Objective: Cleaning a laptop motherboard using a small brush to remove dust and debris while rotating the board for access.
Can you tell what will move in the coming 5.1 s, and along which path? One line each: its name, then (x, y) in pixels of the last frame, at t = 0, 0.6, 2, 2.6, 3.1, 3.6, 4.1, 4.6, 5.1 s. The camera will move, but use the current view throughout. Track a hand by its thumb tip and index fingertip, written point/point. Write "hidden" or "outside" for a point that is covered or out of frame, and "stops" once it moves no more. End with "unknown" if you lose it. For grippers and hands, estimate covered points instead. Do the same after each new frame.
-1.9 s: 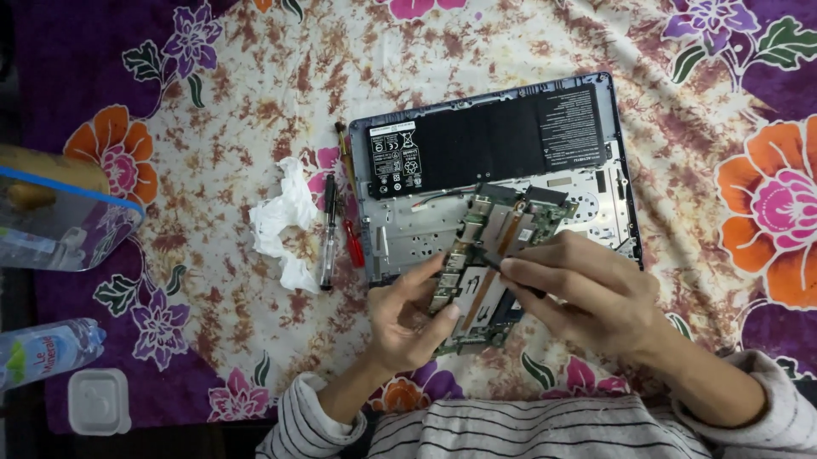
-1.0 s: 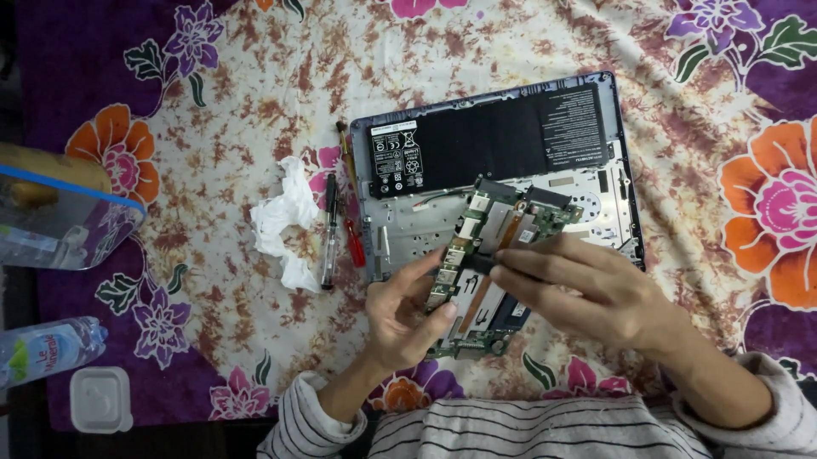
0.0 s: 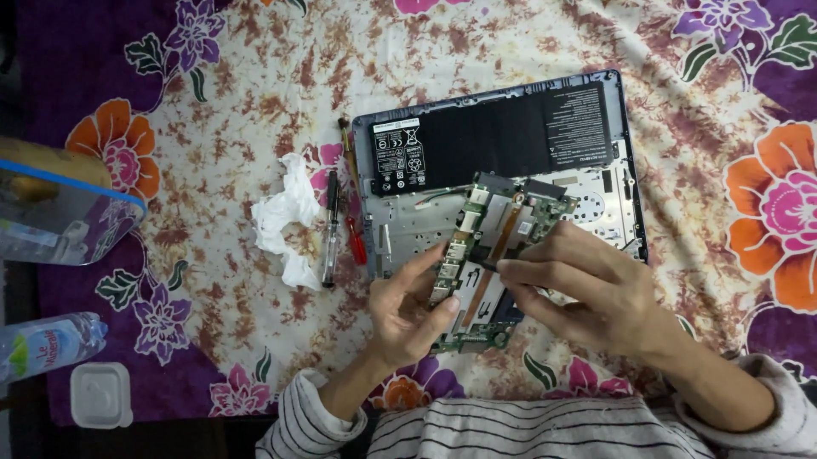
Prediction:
green laptop motherboard: (493, 263) (493, 261) (492, 262) (486, 255) (480, 252) (486, 228) (502, 230) stops
small black brush: (485, 259) (495, 257) (489, 255) (476, 282) (469, 267) (469, 260) (489, 234) (471, 262) (485, 245)
left hand: (452, 298)/(444, 253) (454, 297)/(444, 253) (453, 300)/(442, 251) (449, 295)/(436, 251) (444, 291)/(423, 242) (458, 301)/(447, 229) (461, 298)/(474, 262) stops
right hand: (509, 286)/(508, 280) (517, 277)/(519, 280) (512, 277)/(512, 273) (493, 308)/(491, 302) (497, 296)/(486, 281) (498, 286)/(486, 272) (505, 263)/(504, 253) (496, 290)/(491, 281) (510, 269)/(503, 258)

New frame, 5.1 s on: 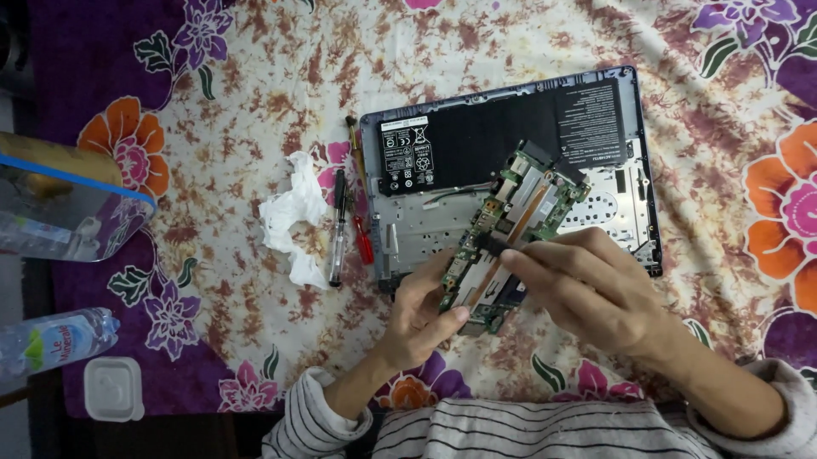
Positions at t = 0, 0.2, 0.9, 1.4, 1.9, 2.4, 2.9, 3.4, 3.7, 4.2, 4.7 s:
green laptop motherboard: (511, 237) (511, 236) (520, 238) (516, 238) (517, 240) (520, 244) (521, 244) (526, 251) (520, 244) (513, 241) (513, 241)
small black brush: (494, 247) (482, 266) (509, 239) (494, 252) (498, 256) (497, 259) (496, 260) (501, 251) (499, 259) (487, 265) (476, 279)
left hand: (468, 307)/(484, 261) (468, 307)/(486, 261) (470, 298)/(484, 255) (473, 301)/(473, 247) (471, 297)/(478, 241) (471, 300)/(477, 244) (475, 305)/(483, 251) (481, 307)/(492, 254) (475, 305)/(490, 274) (475, 300)/(484, 250) (474, 300)/(481, 248)
right hand: (519, 272)/(512, 261) (504, 292)/(500, 285) (530, 258)/(526, 259) (515, 273)/(505, 278) (514, 278)/(510, 281) (514, 284)/(508, 287) (517, 280)/(511, 280) (521, 271)/(515, 263) (509, 273)/(521, 280) (507, 285)/(500, 271) (499, 302)/(491, 295)

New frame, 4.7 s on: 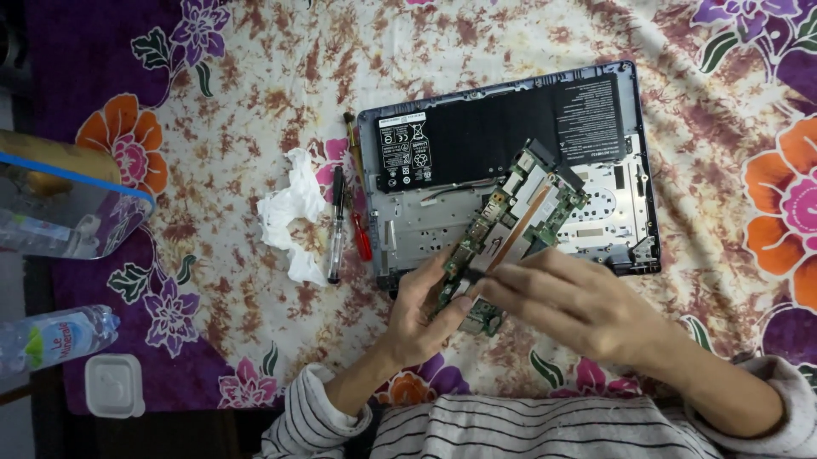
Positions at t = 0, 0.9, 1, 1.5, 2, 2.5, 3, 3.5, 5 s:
green laptop motherboard: (511, 237) (513, 240) (516, 241) (517, 242) (516, 234) (501, 213) (493, 206) (496, 204) (501, 207)
small black brush: (474, 275) (468, 275) (475, 278) (483, 275) (486, 261) (506, 282) (491, 301) (488, 307) (524, 273)
left hand: (471, 297)/(478, 244) (472, 294)/(477, 238) (475, 297)/(481, 239) (474, 298)/(482, 238) (466, 290)/(472, 243) (459, 293)/(462, 269) (454, 285)/(461, 264) (456, 284)/(464, 264) (451, 284)/(468, 267)
right hand: (497, 299)/(488, 291) (483, 299)/(478, 293) (486, 303)/(488, 293) (496, 301)/(492, 302) (508, 288)/(502, 279) (527, 317)/(528, 296) (509, 331)/(499, 330) (497, 340)/(492, 344) (541, 306)/(537, 308)

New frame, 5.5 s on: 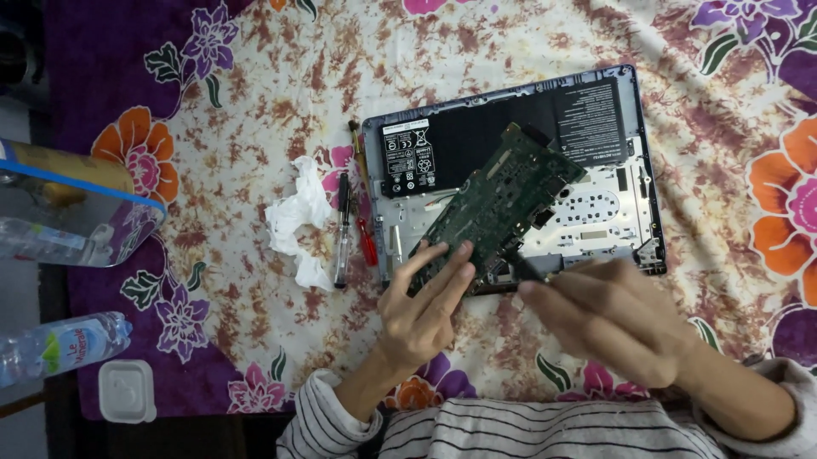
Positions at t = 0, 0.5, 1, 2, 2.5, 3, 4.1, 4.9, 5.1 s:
green laptop motherboard: (498, 209) (498, 209) (500, 209) (498, 275) (484, 288) (474, 260) (460, 246) (443, 269) (432, 247)
small black brush: (525, 269) (554, 248) (584, 225) (541, 333) (520, 385) (495, 360) (536, 268) (527, 215) (520, 225)
left hand: (451, 286)/(466, 268) (451, 287)/(467, 269) (459, 289)/(468, 273) (463, 302)/(437, 279) (478, 330)/(453, 297) (453, 269)/(452, 267) (422, 260)/(447, 252) (434, 289)/(427, 271) (438, 275)/(406, 262)
right hand: (544, 292)/(534, 306) (550, 272)/(556, 270) (611, 238)/(591, 281) (572, 281)/(573, 251) (557, 440)/(542, 391) (507, 378)/(513, 375) (556, 285)/(556, 300) (546, 238)/(552, 227) (545, 246)/(545, 232)

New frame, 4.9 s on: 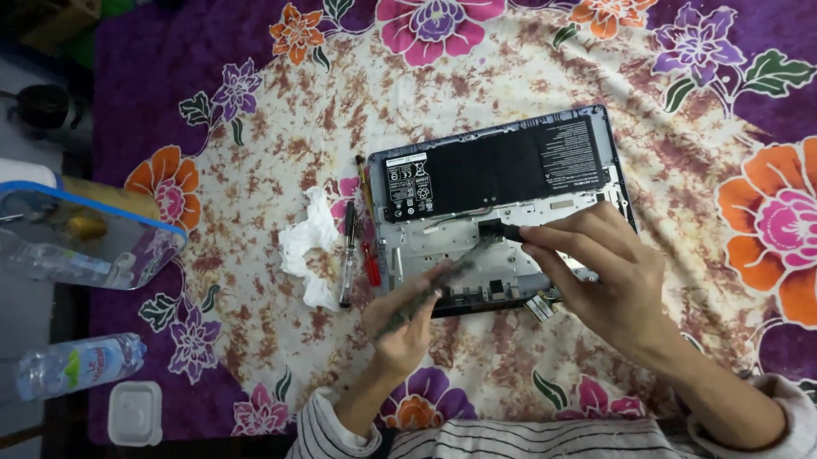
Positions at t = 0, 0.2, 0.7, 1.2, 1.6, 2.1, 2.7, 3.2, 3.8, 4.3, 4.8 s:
green laptop motherboard: (437, 286) (428, 267) (413, 242) (408, 239) (413, 228) (425, 233) (426, 227) (439, 232) (476, 248) (495, 246) (497, 239)
small black brush: (507, 232) (501, 241) (509, 236) (508, 243) (519, 223) (518, 230) (501, 247) (472, 265) (464, 288) (496, 245) (479, 290)
left hand: (429, 305)/(422, 287) (434, 293)/(404, 280) (418, 280)/(387, 300) (405, 278)/(378, 263) (402, 270)/(377, 257) (408, 283)/(384, 245) (419, 287)/(395, 247) (429, 290)/(414, 265) (448, 330)/(431, 237) (445, 328)/(443, 257) (448, 324)/(448, 260)
right hand: (524, 253)/(528, 242) (524, 261)/(523, 247) (527, 250)/(524, 238) (526, 260)/(524, 249) (529, 248)/(530, 240) (524, 261)/(519, 250) (509, 273)/(506, 269) (496, 290)/(490, 286) (489, 307)/(481, 290) (510, 262)/(513, 261) (494, 301)/(491, 300)

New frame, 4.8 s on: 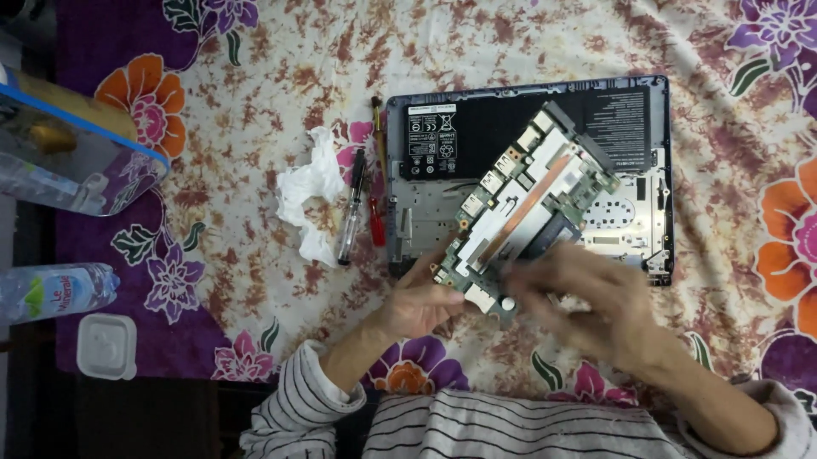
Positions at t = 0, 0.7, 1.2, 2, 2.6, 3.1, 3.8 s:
green laptop motherboard: (523, 214) (536, 222) (532, 220) (512, 204) (503, 207) (496, 202) (520, 213)
small black brush: (507, 270) (547, 233) (565, 216) (548, 244) (588, 197) (560, 225) (512, 203)
left hand: (456, 298)/(464, 229) (469, 314)/(469, 255) (467, 313)/(471, 263) (443, 292)/(447, 225) (421, 297)/(421, 233) (412, 286)/(438, 298) (472, 259)/(473, 234)
right hand: (523, 286)/(520, 284) (558, 249)/(554, 249) (568, 235)/(569, 239) (566, 254)/(560, 258) (605, 222)/(607, 232) (585, 243)/(576, 247) (528, 220)/(529, 210)

